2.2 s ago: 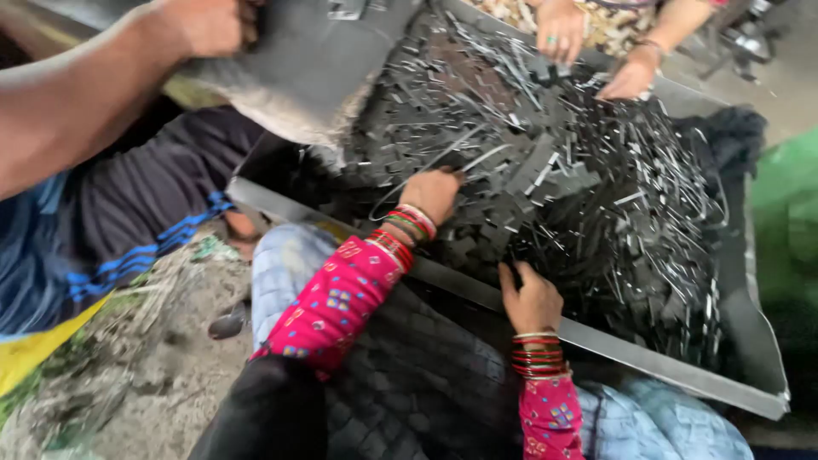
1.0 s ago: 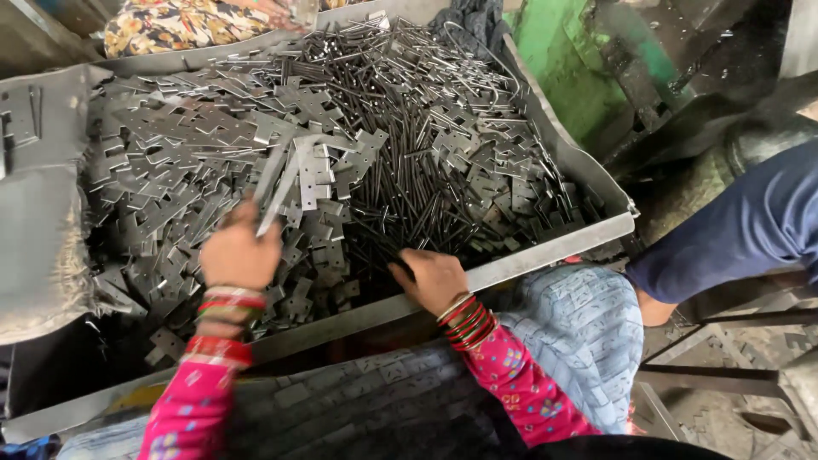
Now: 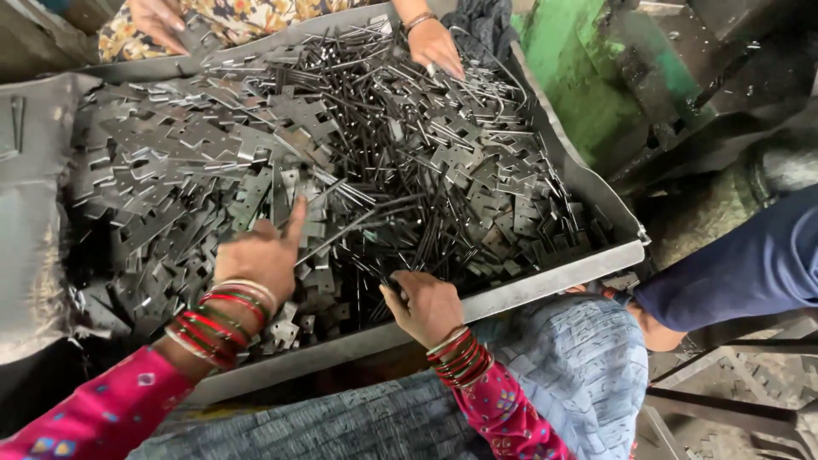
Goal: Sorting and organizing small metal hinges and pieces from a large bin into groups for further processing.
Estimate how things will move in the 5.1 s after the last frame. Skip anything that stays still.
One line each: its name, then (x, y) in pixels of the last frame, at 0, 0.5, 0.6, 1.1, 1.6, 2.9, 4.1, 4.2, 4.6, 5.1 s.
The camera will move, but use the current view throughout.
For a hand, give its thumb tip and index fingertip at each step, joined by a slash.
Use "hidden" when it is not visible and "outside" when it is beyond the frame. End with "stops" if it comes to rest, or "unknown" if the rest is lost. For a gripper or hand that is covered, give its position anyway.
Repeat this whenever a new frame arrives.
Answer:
U-shaped metal wire: (335, 224) (400, 235) (395, 238) (326, 260) hidden (367, 218) (175, 260) stops
notched steel hinge leaf: hidden hidden hidden hidden hidden hidden (408, 263) (397, 256) (393, 268) (353, 244)
left hand: (281, 263)/(297, 199) (362, 252)/(381, 206) (358, 265)/(383, 211) (292, 304)/(302, 241) (495, 193)/(503, 159) (305, 245)/(339, 192) (257, 263)/(241, 251) (294, 262)/(281, 258) (311, 262)/(286, 238) (320, 264)/(289, 237)
right hand: (384, 289)/(396, 279) (378, 298)/(400, 296) (381, 298)/(397, 292) (381, 286)/(399, 286) (398, 280)/(410, 261) (390, 286)/(406, 285) (404, 266)/(412, 261) (396, 263)/(402, 256) (411, 218)/(388, 224) (339, 245)/(351, 240)

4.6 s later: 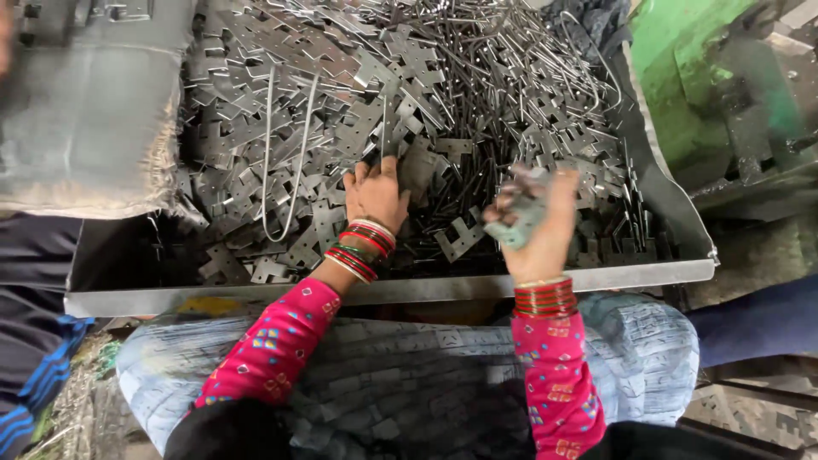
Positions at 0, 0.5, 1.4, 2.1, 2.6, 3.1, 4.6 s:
notched steel hinge leaf: (518, 217) (454, 189) (504, 210) (129, 39) (76, 98) stops
notched steel hinge leaf: (415, 166) (410, 170) (387, 150) (132, 35) (88, 98) stops
notched steel hinge leaf: hidden hidden hidden hidden hidden (364, 163) (399, 189)
left hand: (405, 194)/(391, 163) (414, 198)/(395, 163) (377, 139)/(383, 141) (128, 90)/(119, 70) (349, 141)/(334, 132) (370, 184)/(366, 172) (411, 172)/(412, 172)
right hand: (559, 175)/(524, 176) (441, 185)/(451, 184) (532, 177)/(519, 182) (430, 237)/(443, 224) (452, 226)/(449, 214) (435, 225)/(444, 213) (466, 203)/(443, 198)

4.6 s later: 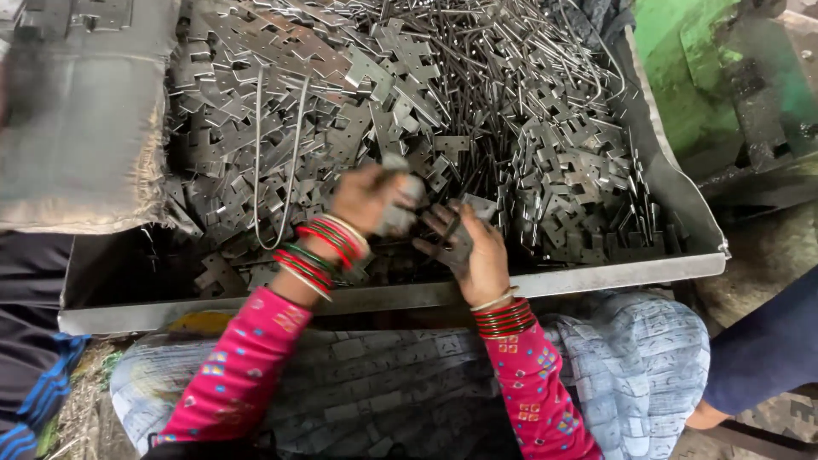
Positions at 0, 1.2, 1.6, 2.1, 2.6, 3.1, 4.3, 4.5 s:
notched steel hinge leaf: (460, 233) (97, 125) (97, 125) (97, 125) hidden hidden hidden hidden
notched steel hinge leaf: (397, 198) (111, 126) (111, 126) (111, 126) hidden hidden hidden hidden
notched steel hinge leaf: hidden (483, 190) (524, 226) (419, 222) (475, 240) (455, 203) (12, 146) (12, 146)
notched steel hinge leaf: hidden hidden hidden hidden (389, 191) (445, 203) (22, 147) (22, 147)
notched steel hinge leaf: hidden hidden hidden hidden hidden hidden (528, 206) (511, 219)
left hand: (408, 180)/(409, 179) (253, 131)/(231, 110) (405, 210)/(414, 193) (389, 202)/(389, 196) (399, 211)/(387, 187) (448, 231)/(440, 200) (374, 222)/(371, 220) (371, 219)/(372, 216)
right hand: (466, 209)/(443, 205) (515, 195)/(519, 194) (537, 199)/(515, 186) (410, 241)/(423, 231) (488, 210)/(474, 204) (467, 204)/(446, 197) (543, 198)/(539, 190) (495, 214)/(484, 206)

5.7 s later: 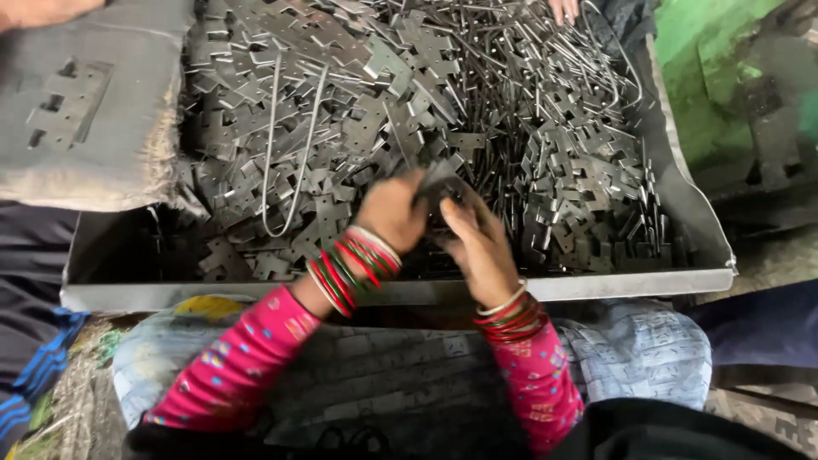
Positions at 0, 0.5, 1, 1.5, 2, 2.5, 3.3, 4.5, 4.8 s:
notched steel hinge leaf: (444, 194) (288, 75) (31, 29) (71, 117) (71, 117) (71, 117) (71, 117) (71, 117) hidden
notched steel hinge leaf: (432, 183) (266, 80) (18, 28) (83, 119) (83, 119) (83, 119) (83, 119) (83, 119) hidden
notched steel hinge leaf: hidden hidden hidden (489, 187) (630, 182) (433, 239) (441, 213) (5, 119) (5, 119)
notched steel hinge leaf: hidden hidden hidden hidden (367, 189) (402, 207) (438, 206) (15, 120) (15, 120)
notched steel hinge leaf: hidden hidden hidden hidden hidden hidden hidden (531, 219) (594, 221)
left hand: (424, 200)/(425, 176) (259, 85)/(273, 58) (21, 65)/(17, 47) (270, 89)/(258, 86) (377, 224)/(381, 210) (398, 217)/(388, 208) (439, 250)/(433, 211) (331, 133)/(311, 113) (381, 245)/(381, 241)
right hand: (452, 203)/(445, 180) (502, 199)/(522, 183) (506, 195)/(519, 189) (503, 176)/(505, 174) (607, 216)/(608, 195) (431, 254)/(437, 235) (455, 212)/(435, 204) (527, 219)/(531, 214) (628, 215)/(616, 204)

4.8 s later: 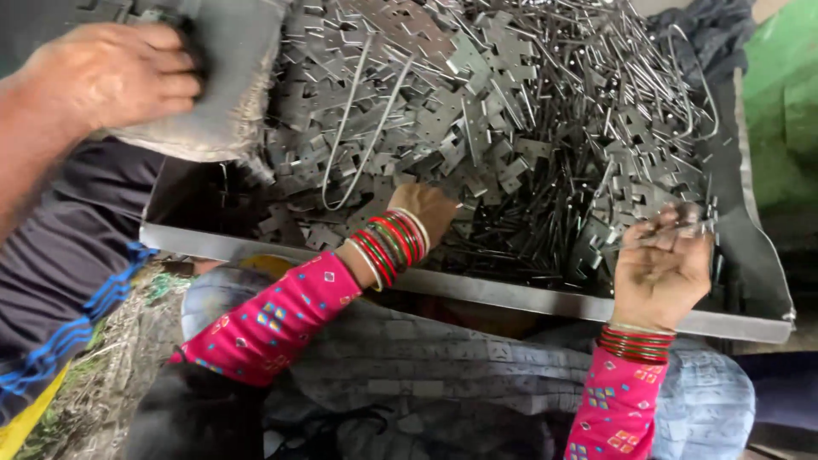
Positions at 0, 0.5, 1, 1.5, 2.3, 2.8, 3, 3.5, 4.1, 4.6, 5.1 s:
notched steel hinge leaf: (671, 230) (485, 231) (519, 221) (597, 242) (348, 140) (166, 65) stops
notched steel hinge leaf: hidden (436, 177) (437, 150) (454, 174) (286, 110) (174, 68) stops
notched steel hinge leaf: hidden hidden hidden hidden (631, 250) (610, 251) (591, 242) (553, 236) (473, 240) (475, 239) (545, 254)
notched steel hinge leaf: hidden hidden hidden hidden hidden hidden hidden hidden (444, 210) (443, 167) (453, 185)
left hand: (434, 224)/(434, 220) (447, 194)/(432, 184) (430, 139)/(437, 134) (461, 157)/(467, 160) (186, 32)/(179, 11) (416, 160)/(401, 147) (427, 217)/(421, 212) (407, 229)/(388, 213) (447, 192)/(432, 186) (440, 153)/(443, 143) (456, 159)/(459, 150)
right hand: (709, 230)/(697, 216) (478, 241)/(494, 231) (507, 228)/(512, 221) (609, 223)/(600, 223) (605, 242)/(631, 243) (591, 241)/(608, 249) (593, 243)/(607, 246) (528, 237)/(523, 235) (472, 261)/(484, 246) (470, 261)/(481, 247) (557, 234)/(534, 224)

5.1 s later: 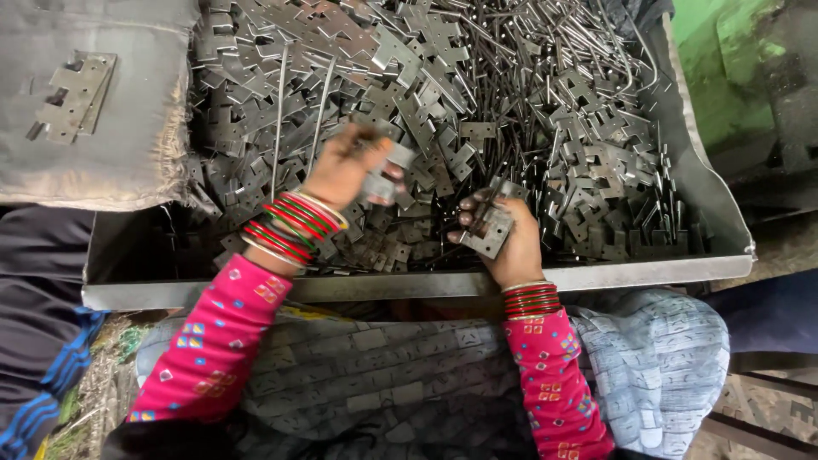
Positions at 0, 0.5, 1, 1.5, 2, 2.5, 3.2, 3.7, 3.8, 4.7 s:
notched steel hinge leaf: (489, 224) (451, 183) (252, 50) (130, 73) (18, 94) (18, 94) (18, 94) hidden hidden hidden
notched steel hinge leaf: (385, 170) (443, 179) (248, 49) (132, 73) (28, 95) (28, 95) (28, 95) hidden hidden hidden
notched steel hinge leaf: hidden hidden (553, 211) (537, 217) (585, 214) (462, 224) (557, 209) (458, 208) (457, 189) outside
notched steel hinge leaf: hidden hidden hidden hidden hidden (391, 166) (369, 147) (447, 207) (444, 180) outside
left hand: (383, 144)/(388, 135) (426, 204)/(435, 175) (232, 89)/(234, 74) (12, 90)/outside (378, 198)/(365, 196) (402, 210)/(406, 196) (356, 134)/(360, 127) (446, 234)/(440, 202) (429, 210)/(434, 196) (66, 46)/(54, 22)
right hand: (498, 202)/(476, 196) (502, 203)/(515, 189) (544, 204)/(549, 201) (551, 208)/(553, 211) (633, 208)/(618, 199) (453, 224)/(472, 217) (539, 187)/(544, 186) (476, 194)/(455, 196) (468, 205)/(465, 183) (515, 213)/(522, 209)

